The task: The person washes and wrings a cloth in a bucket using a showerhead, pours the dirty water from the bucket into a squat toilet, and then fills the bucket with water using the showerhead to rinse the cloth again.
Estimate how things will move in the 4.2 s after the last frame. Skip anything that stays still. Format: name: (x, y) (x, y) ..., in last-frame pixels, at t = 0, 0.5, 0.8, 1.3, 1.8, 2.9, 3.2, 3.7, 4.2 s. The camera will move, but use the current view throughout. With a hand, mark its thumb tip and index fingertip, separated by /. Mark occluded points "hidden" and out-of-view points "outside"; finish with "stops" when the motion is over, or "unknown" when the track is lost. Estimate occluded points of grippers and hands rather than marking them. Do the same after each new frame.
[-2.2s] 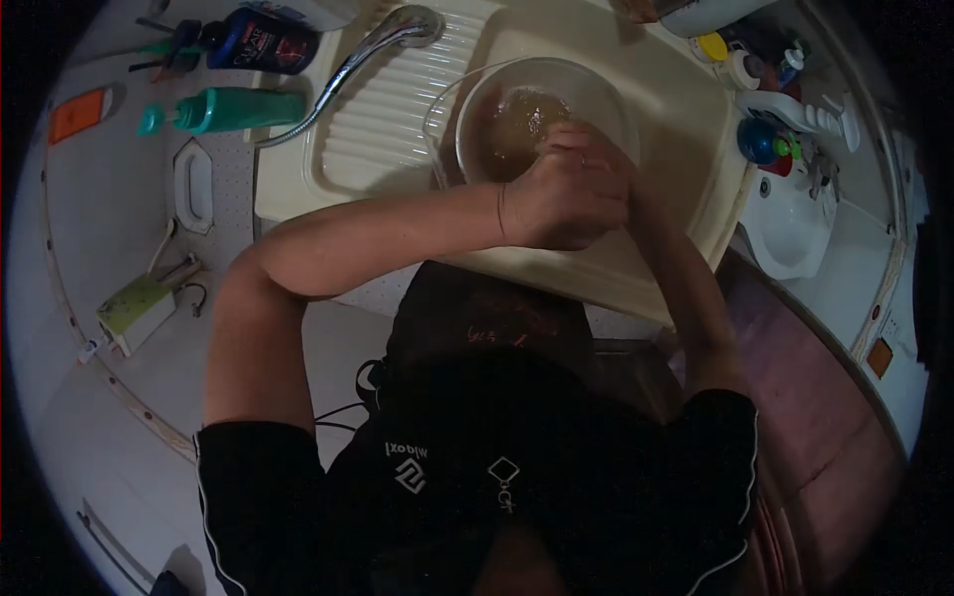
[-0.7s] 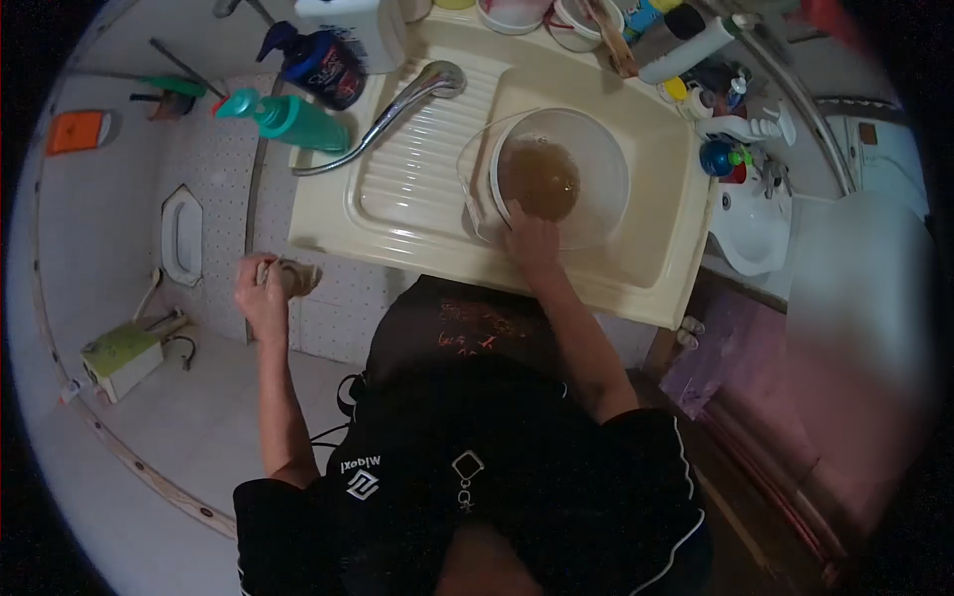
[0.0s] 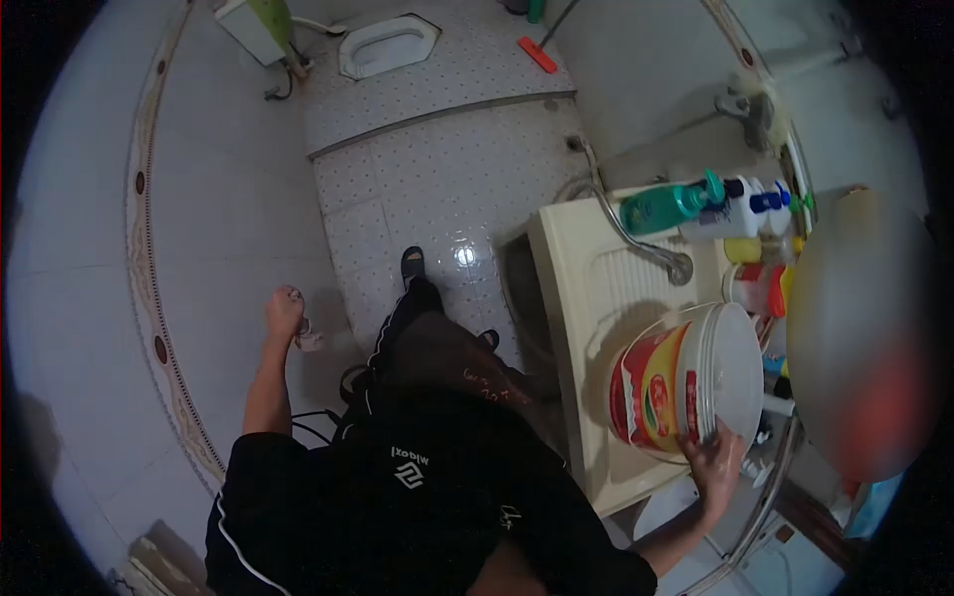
white plastic bucket with red and yellow label: (689, 383) (459, 114) (397, 32) (376, 32) (361, 45) (331, 23) (339, 2) (464, 11) (709, 337)
beige cleaning cloth: (306, 332) (266, 268) (268, 253) (257, 211) (239, 177) (262, 125) (279, 139) (305, 154) (362, 178)
left hand: (297, 297)/(295, 294) (269, 239)/(270, 239) (270, 227)/(269, 231) (264, 201)/(259, 208) (244, 179)/(239, 180) (274, 120)/(266, 130) (280, 126)/(274, 139) (313, 132)/(319, 131) (380, 157)/(389, 160)
right hand: (685, 441)/(711, 417) (480, 127)/(485, 105) (408, 36)/(409, 27) (380, 36)/(379, 31) (366, 41)/(372, 40) (355, 18)/(355, 22) (341, 20)/(341, 15) (439, 55)/(440, 44) (625, 413)/(645, 417)

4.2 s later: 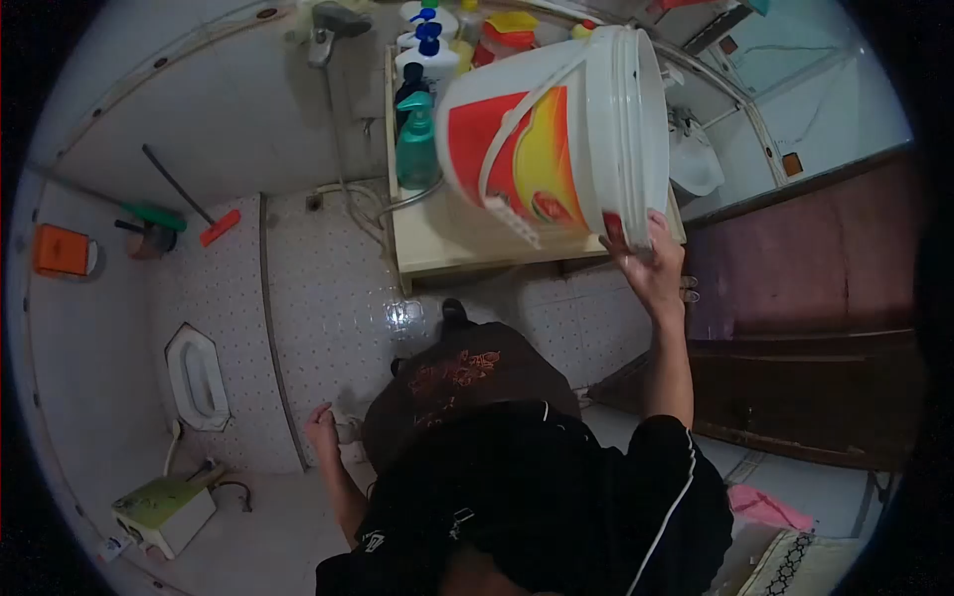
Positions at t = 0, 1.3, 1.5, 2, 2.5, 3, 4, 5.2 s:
white plastic bucket with red and yellow label: (555, 142) (569, 165) stops
beige cleaning cloth: (346, 432) (688, 208) (726, 231) (678, 216) (702, 201) (659, 225) (454, 251) (626, 175)
chrome handheld showerhead: hidden (482, 122) (477, 127) (583, 161) (576, 176) (585, 160) (585, 160) (582, 168)
left hand: (326, 413)/(329, 404) (471, 150)/(460, 132) (458, 150)/(447, 141) (554, 180)/(552, 158) (550, 180)/(552, 166) (489, 25)/(476, 19) (457, 49)/(448, 45) (558, 176)/(552, 160)
right hand: (610, 241)/(618, 226) (703, 209)/(697, 206) (730, 228)/(716, 219) (718, 202)/(707, 202) (719, 195)/(714, 196) (650, 238)/(658, 238) (494, 268)/(485, 252) (641, 175)/(646, 154)

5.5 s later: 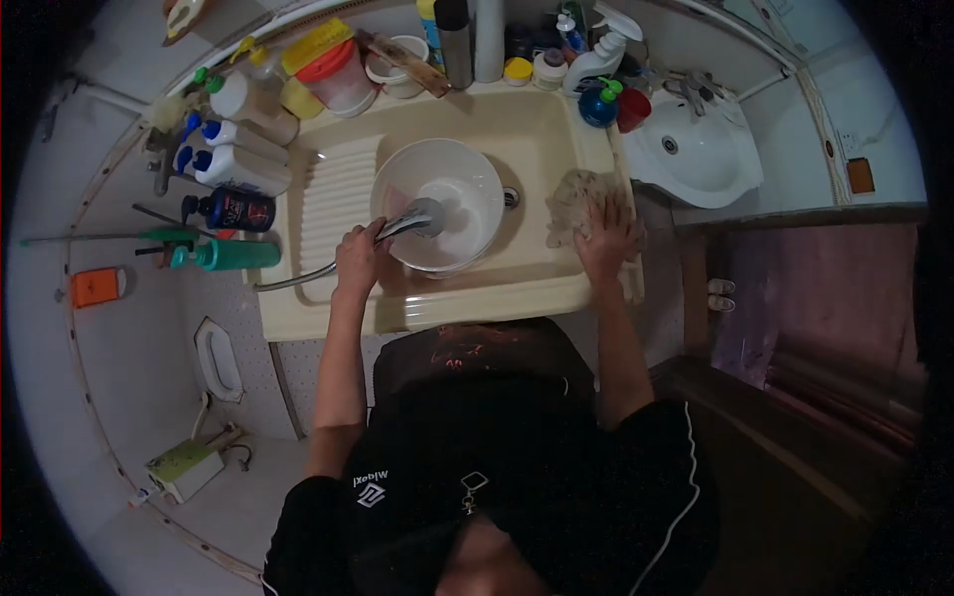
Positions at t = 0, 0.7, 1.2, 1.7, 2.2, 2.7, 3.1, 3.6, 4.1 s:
beige cleaning cloth: (584, 207) (431, 183) (449, 198) stops
chrome handheld showerhead: (416, 219) (394, 230) (416, 223) (421, 211) stops
right hand: (581, 230)/(592, 200) (480, 185)/(489, 169) (456, 225)/(461, 226) (455, 226)/(459, 223) (456, 225)/(460, 224) (456, 224)/(459, 223) (455, 224)/(459, 223) (456, 234)/(460, 232) (458, 241)/(460, 234)

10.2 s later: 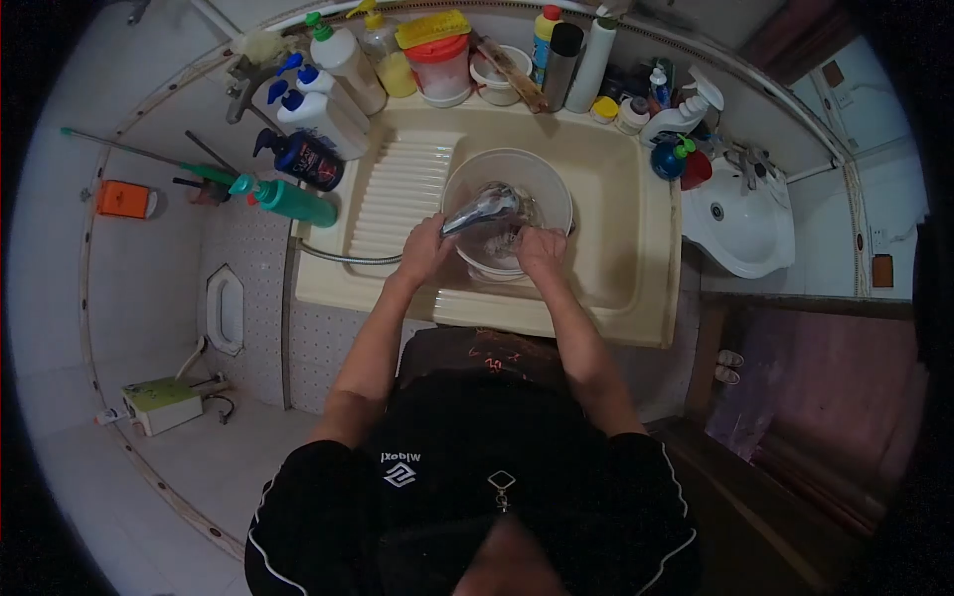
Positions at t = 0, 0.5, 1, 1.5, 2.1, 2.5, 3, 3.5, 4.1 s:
right hand: (522, 241)/(525, 241) (521, 242)/(523, 243) (524, 241)/(524, 243) (524, 241)/(524, 242) (524, 241)/(524, 243) (523, 241)/(525, 246) (524, 228)/(524, 222) (267, 142)/(262, 134) (213, 115)/(208, 100)

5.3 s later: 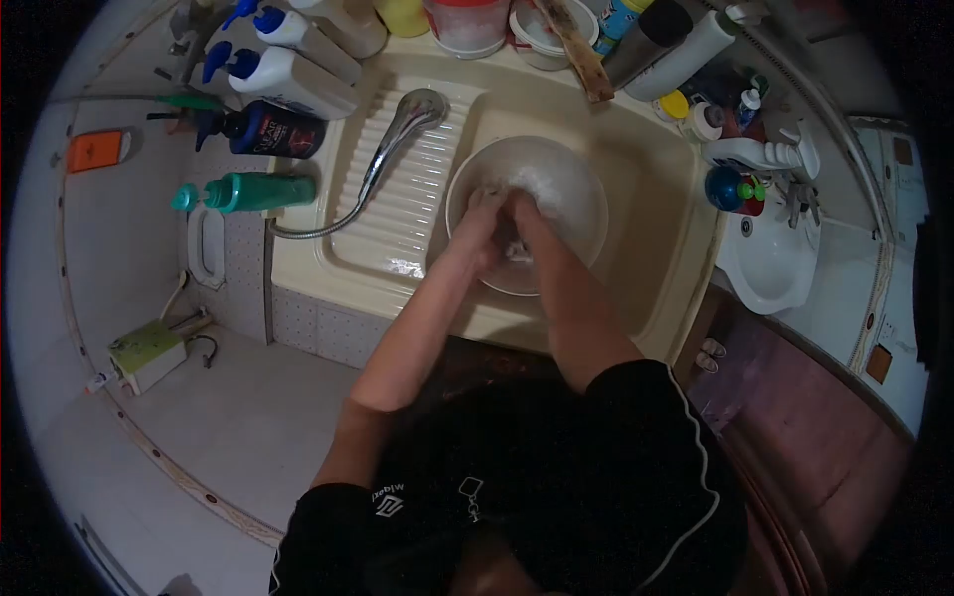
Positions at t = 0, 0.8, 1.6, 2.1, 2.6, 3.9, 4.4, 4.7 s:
beige cleaning cloth: (504, 223) (496, 198) (505, 211) (497, 211) (485, 201) (497, 210) (512, 206) (530, 226)
left hand: (497, 182)/(494, 175) (499, 176)/(496, 167) (504, 165)/(523, 169) (483, 174)/(494, 184) (473, 199)/(488, 182) (498, 175)/(511, 177) (507, 225)/(510, 192) (495, 246)/(504, 215)
right hand: (523, 183)/(522, 179) (517, 195)/(529, 189) (510, 170)/(517, 178) (515, 185)/(521, 186) (468, 203)/(483, 195) (518, 181)/(521, 180) (516, 231)/(520, 192) (555, 249)/(571, 232)

